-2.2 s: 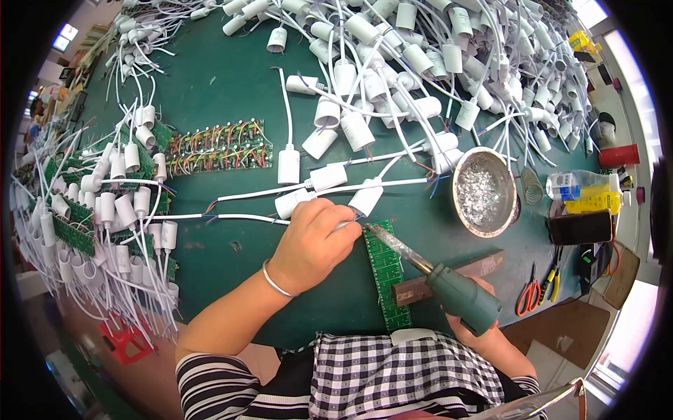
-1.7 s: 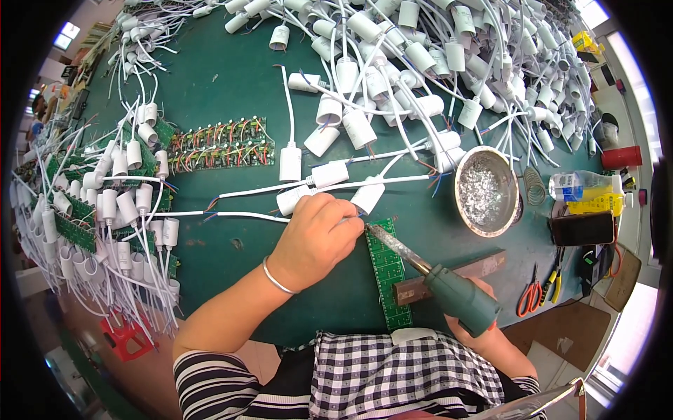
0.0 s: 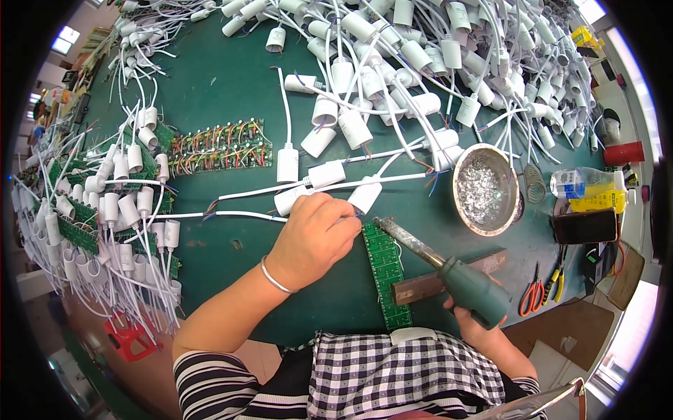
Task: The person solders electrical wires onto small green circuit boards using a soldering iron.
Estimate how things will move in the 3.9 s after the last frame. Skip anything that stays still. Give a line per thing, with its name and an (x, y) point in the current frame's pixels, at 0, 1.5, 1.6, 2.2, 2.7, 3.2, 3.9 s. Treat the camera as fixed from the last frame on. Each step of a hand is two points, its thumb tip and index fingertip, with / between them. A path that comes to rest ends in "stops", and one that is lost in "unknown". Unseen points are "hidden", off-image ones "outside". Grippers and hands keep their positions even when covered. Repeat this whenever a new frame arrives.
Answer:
green soldering gun: (463, 283) (492, 272) (498, 274) (492, 278) (468, 285) (453, 296) (473, 290)
white lamp socket with cable: (287, 165) (287, 165) (287, 165) (340, 243) (343, 246) (344, 246) hidden
right hand: (449, 311)/(454, 276) (476, 304)/(477, 265) (482, 306)/(482, 267) (478, 305)/(478, 270) (453, 310)/(450, 291) (447, 313)/(444, 294) (452, 312)/(453, 301)

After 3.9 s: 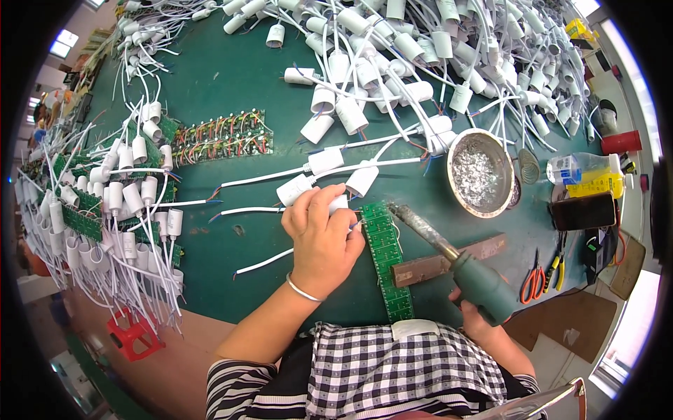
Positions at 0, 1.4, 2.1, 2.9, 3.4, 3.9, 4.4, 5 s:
green soldering gun: (473, 276) (450, 278) (488, 267) (503, 236) (480, 206) (502, 219) (481, 271) (470, 282)
white lamp socket with cable: (294, 189) (294, 189) hidden hidden hidden hidden hidden (342, 248)
left hand: (352, 229)/(350, 224) (351, 233)/(355, 228) (328, 204)/(322, 189) (367, 265)/(367, 258) (350, 245)/(346, 237) (348, 220)/(347, 213) (337, 240)/(339, 228) (346, 246)/(348, 240)
right hand: (453, 298)/(454, 287) (448, 298)/(447, 280) (474, 291)/(473, 262) (466, 266)/(469, 242) (455, 238)/(448, 211) (489, 247)/(481, 223) (472, 298)/(465, 265) (456, 306)/(452, 290)

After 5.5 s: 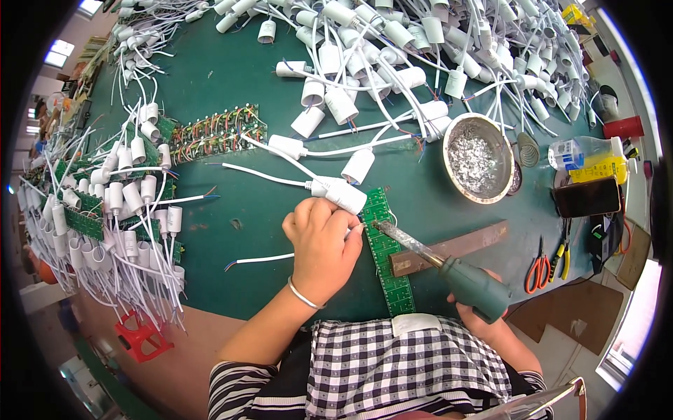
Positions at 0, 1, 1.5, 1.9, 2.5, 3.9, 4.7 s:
green soldering gun: (465, 280) (477, 273) (469, 277) (461, 281) (461, 278) (536, 264) (531, 263)
white lamp socket with cable: (343, 237) (348, 232) (344, 238) (351, 239) (352, 236) (373, 206) (373, 206)
white lamp socket with cable: (286, 147) (286, 147) (286, 147) (286, 147) (286, 147) hidden (83, 180)
left hand: (356, 231)/(353, 226) (355, 230)/(353, 224) (355, 234)/(351, 230) (357, 237)/(356, 234) (356, 235)/(356, 230) (316, 149)/(312, 124) (147, 145)/(95, 126)
right hand: (455, 298)/(451, 280) (461, 293)/(460, 281) (454, 300)/(451, 286) (454, 300)/(451, 279) (452, 298)/(451, 279) (524, 284)/(516, 256) (517, 290)/(515, 254)

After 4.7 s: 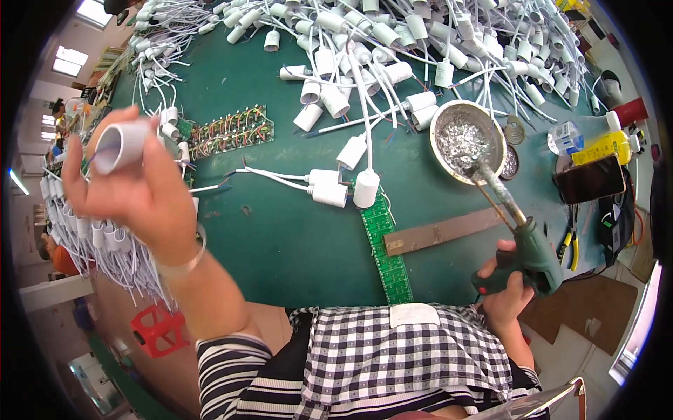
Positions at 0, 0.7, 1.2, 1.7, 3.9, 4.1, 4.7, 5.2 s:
green soldering gun: (531, 247) (477, 272) (464, 274) (460, 273) (471, 275) (463, 274) (459, 274) (498, 263)
white lamp socket with cable: (121, 147) (351, 235) (356, 230) (353, 232) stops
left hand: (169, 131)/(129, 115) (353, 235)/(352, 228) (355, 232)/(356, 227) (357, 231)/(357, 226) (356, 237)/(356, 234) stops
right hand: (516, 275)/(515, 239) (464, 291)/(459, 277) (458, 290)/(453, 276) (458, 289)/(452, 275) (459, 291)/(456, 276) (457, 291)/(453, 278) (456, 292)/(457, 272) (478, 281)/(475, 261)

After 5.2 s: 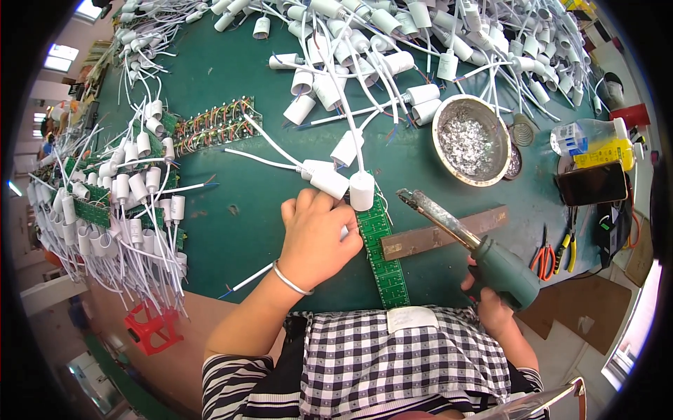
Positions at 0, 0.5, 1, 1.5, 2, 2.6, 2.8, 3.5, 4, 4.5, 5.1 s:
green soldering gun: (496, 265) (520, 248) (578, 259) (572, 247) (570, 234) (551, 237) (514, 230) (505, 226) (470, 292) (463, 290) (464, 290)
white lamp socket with cable: (344, 232) (339, 238) (373, 209) stops
white lamp socket with cable: hidden hidden hidden hidden hidden (228, 83) (311, 210) (344, 250) (349, 237) stops
white lamp socket with cable: hidden hidden hidden (394, 26) (299, 111) stops
flat rusty metal bar: (446, 234) (446, 234) (446, 234) (446, 234) (446, 234) (446, 234) (443, 232) (440, 219) stops
left hand: (350, 234)/(347, 233) (326, 244)/(334, 227) (331, 111)/(353, 96) outside (171, 135)/(145, 138) (241, 98)/(239, 73) (309, 212)/(307, 185) (355, 249)/(352, 241) (354, 238)/(351, 229) stops
right hand: (476, 283)/(473, 262) (511, 272)/(502, 242) (560, 281)/(557, 241) (557, 271)/(551, 234) (551, 261)/(545, 221) (536, 271)/(529, 229) (512, 267)/(497, 226) (504, 261)/(485, 220) (455, 307)/(446, 301) (447, 311)/(445, 304) (449, 311)/(446, 297)

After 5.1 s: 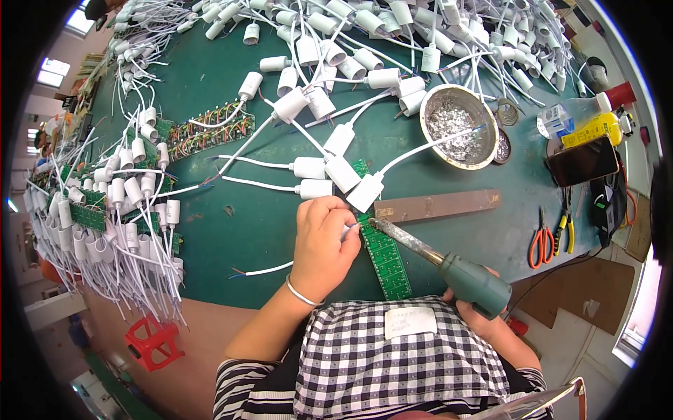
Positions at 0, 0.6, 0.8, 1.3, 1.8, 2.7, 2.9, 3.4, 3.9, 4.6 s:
green soldering gun: (465, 277) (455, 278) (455, 278) (470, 277) (466, 276) (455, 275) (475, 275) (495, 260) (517, 249) (526, 244)
white lamp socket with cable: (291, 104) (291, 104) (291, 104) (291, 104) (291, 104) (291, 104) (291, 104) (291, 104) (291, 104) (318, 103)
left hand: (351, 231)/(349, 222) (349, 232)/(346, 224) (350, 232)/(347, 224) (350, 231)/(347, 224) (350, 238)/(347, 229) (352, 237)/(351, 229) (353, 236)/(351, 228) (350, 238)/(348, 220) (314, 212)/(325, 197) (333, 129)/(319, 85)
right hand: (452, 300)/(447, 286) (451, 293)/(448, 281) (450, 294)/(447, 283) (450, 298)/(449, 283) (449, 298)/(447, 284) (451, 293)/(447, 278) (453, 297)/(452, 281) (482, 286)/(468, 257) (505, 276)/(498, 242) (515, 271)/(503, 242)

